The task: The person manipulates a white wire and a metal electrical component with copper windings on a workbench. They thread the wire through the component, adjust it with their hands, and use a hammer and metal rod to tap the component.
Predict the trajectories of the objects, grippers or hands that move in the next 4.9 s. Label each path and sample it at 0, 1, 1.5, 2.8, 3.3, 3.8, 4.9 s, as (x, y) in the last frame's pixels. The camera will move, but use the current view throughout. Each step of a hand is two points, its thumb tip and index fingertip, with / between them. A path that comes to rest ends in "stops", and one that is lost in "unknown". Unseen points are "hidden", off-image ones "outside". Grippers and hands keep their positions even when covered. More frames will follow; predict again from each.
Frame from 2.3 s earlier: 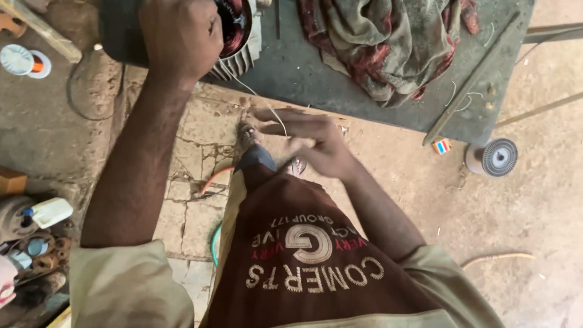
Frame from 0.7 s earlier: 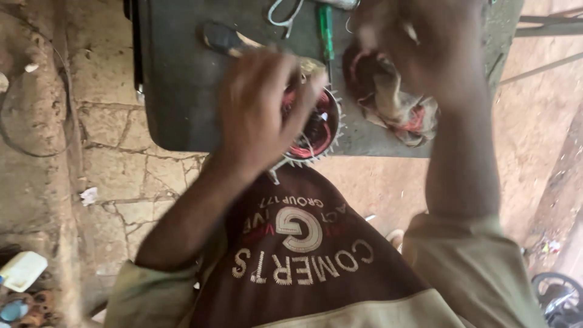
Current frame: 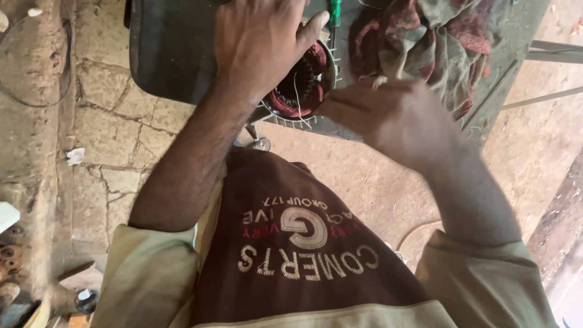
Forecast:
finned motor stator with copper windings: (296, 80) (299, 81) (301, 81) hidden (336, 99) (339, 102) (345, 99)
small flat wedge strip: hidden (321, 117) hidden (315, 101) (340, 137) hidden (332, 123)
left hand: (323, 17)/outside (322, 20)/outside (322, 19)/(295, 2) unknown
right hand: (343, 106)/(330, 106) (340, 121)/(331, 118) (348, 110)/(340, 107) (324, 99)/(316, 100) (354, 148)/(345, 136) (322, 142)/(324, 132) (316, 139)/(328, 153)

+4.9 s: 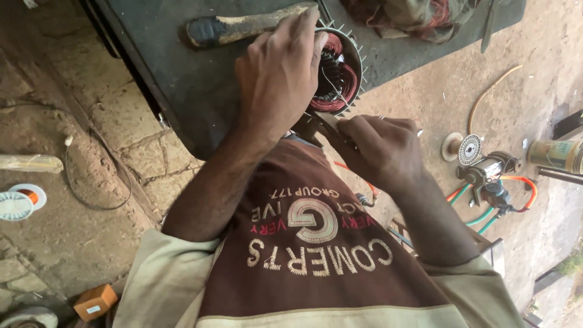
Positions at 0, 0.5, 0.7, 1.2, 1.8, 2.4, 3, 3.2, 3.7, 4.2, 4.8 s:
finned motor stator with copper windings: (330, 71) (327, 69) (322, 76) (275, 74) (276, 67) (272, 57) (282, 69) (269, 59) (266, 65) (230, 72) (231, 55)
thin white wire: (337, 91) (337, 91) (337, 91) (337, 91) (295, 107) (289, 100) (285, 95) (283, 93) (263, 113) stops
wooden mallet stick with black taped head: (246, 26) (246, 26) (246, 26) (246, 26) (246, 26) (246, 26) (246, 26) (246, 26) (246, 26) outside outside
small flat wedge strip: (330, 122) (324, 126) (326, 107) (330, 59) (335, 2) stops
left hand: (323, 39)/(309, 8) (323, 40)/(307, 10) (321, 37)/(308, 12) (280, 79)/(289, 73) (266, 82)/(271, 76) (261, 49)/(257, 81) (247, 49)/(244, 42) (235, 46)/(232, 54) (185, 55)/(175, 50) (214, 103)/(219, 99) (212, 154)/(196, 144)
right hand: (325, 130)/(345, 137) (306, 118)/(337, 135) (362, 105)/(377, 115) (312, 111)/(318, 99) (335, 132)/(346, 152) (305, 110)/(315, 111) (285, 100)/(297, 110) (306, 118)/(301, 101) (313, 18)/(286, 9) (331, 6)/(284, 47) outside

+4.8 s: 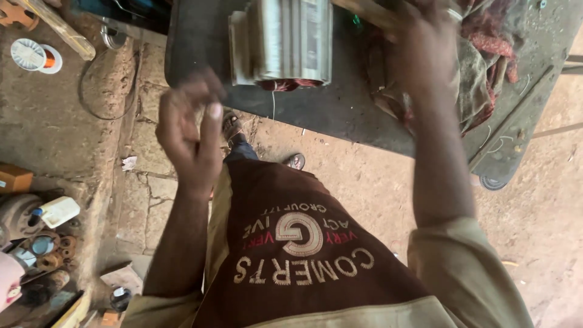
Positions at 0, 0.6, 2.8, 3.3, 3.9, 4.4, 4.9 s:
wooden mallet stick with black taped head: (369, 13) (271, 101) (205, 44) (192, 40) (191, 30) (193, 34) (187, 31)
olive and red cloth rag: (460, 68) (460, 68) (460, 68) (460, 68) (445, 76) (463, 88) (475, 75)
left hand: (220, 101)/(214, 84) (314, 143)/(320, 123) (231, 100)/(232, 83) (231, 97)/(227, 77) (237, 95)/(226, 69) stops
right hand: (402, 47)/(398, 26) (317, 166)/(325, 133) outside unknown

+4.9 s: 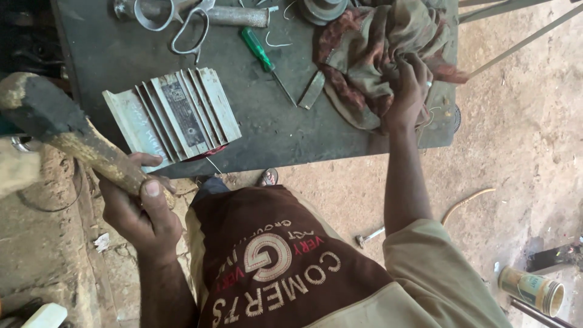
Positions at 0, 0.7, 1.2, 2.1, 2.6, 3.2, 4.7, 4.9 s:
wooden mallet stick with black taped head: (77, 137) (100, 140) (104, 141) (78, 166) (152, 205) (170, 153) (205, 122) (200, 111)
thick metal rod: (199, 14) (199, 14) hidden hidden hidden (270, 123) (143, 215) (153, 153)
olive and red cloth rag: (383, 62) (399, 71) stops
left hand: (149, 183)/(129, 156) (157, 183)/(145, 162) (158, 185)/(147, 162) (145, 208)/(142, 184) (152, 255)/(165, 238) (172, 180)/(193, 183) (211, 142)/(245, 139) (213, 138)/(248, 140)
right hand: (390, 80)/(397, 58) (325, 98)/(323, 83) (243, 111)/(239, 102) unknown

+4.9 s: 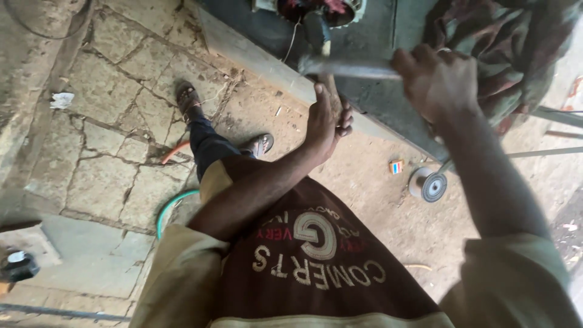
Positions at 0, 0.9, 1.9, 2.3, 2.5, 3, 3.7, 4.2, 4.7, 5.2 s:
wooden mallet stick with black taped head: (323, 56) (322, 56) (315, 91) (335, 102) (345, 106) (376, 121) (404, 137) (408, 140) (396, 132) (378, 110)
thick metal rod: (364, 68) (364, 80) (318, 100) (378, 141) (320, 107) (320, 116) (320, 126) (333, 138) (313, 119) (306, 127)
left hand: (317, 87)/(342, 109) (314, 89)/(334, 111) (295, 110)/(296, 129) (300, 114)/(298, 124) (305, 116)/(302, 122) (318, 128)/(309, 133) (335, 141)/(320, 138) (330, 155)/(324, 136) (322, 141)/(315, 119) (318, 98)/(326, 72)
right hand: (407, 66)/(406, 65) (409, 74)/(406, 80) (324, 139)/(332, 129) (348, 147)/(351, 153) (318, 146)/(326, 141) (315, 145)/(320, 144) (310, 150)/(318, 151) (316, 154)/(319, 164) (300, 144)/(307, 143) (303, 134)/(304, 142)

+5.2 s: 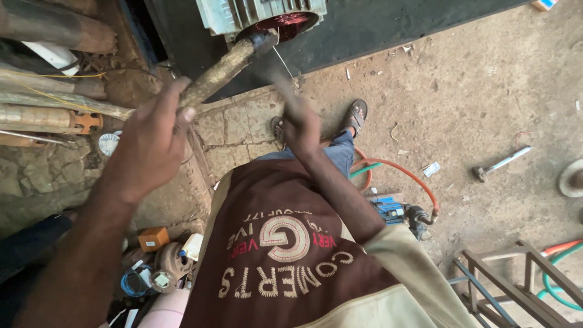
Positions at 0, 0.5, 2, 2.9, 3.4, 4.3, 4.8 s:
finned motor stator with copper windings: (262, 16) (262, 16) (215, 11) (214, 20) (207, 20) (216, 24) (216, 24)
wooden mallet stick with black taped head: (221, 73) (275, 109) outside stops
thick metal rod: (289, 98) (349, 109) outside outside outside outside hidden
left hand: (190, 109)/(185, 80) (244, 147)/(253, 128) (207, 61)/(127, 31) (203, 63)/(159, 39) (216, 66)/(170, 50) (222, 106)/(209, 92) (249, 49)/(243, 39)
right hand: (288, 108)/(295, 114) (312, 136)/(317, 128) (225, 43)/outside (235, 48)/outside (229, 50)/outside (280, 28)/outside (263, 70)/(265, 49)

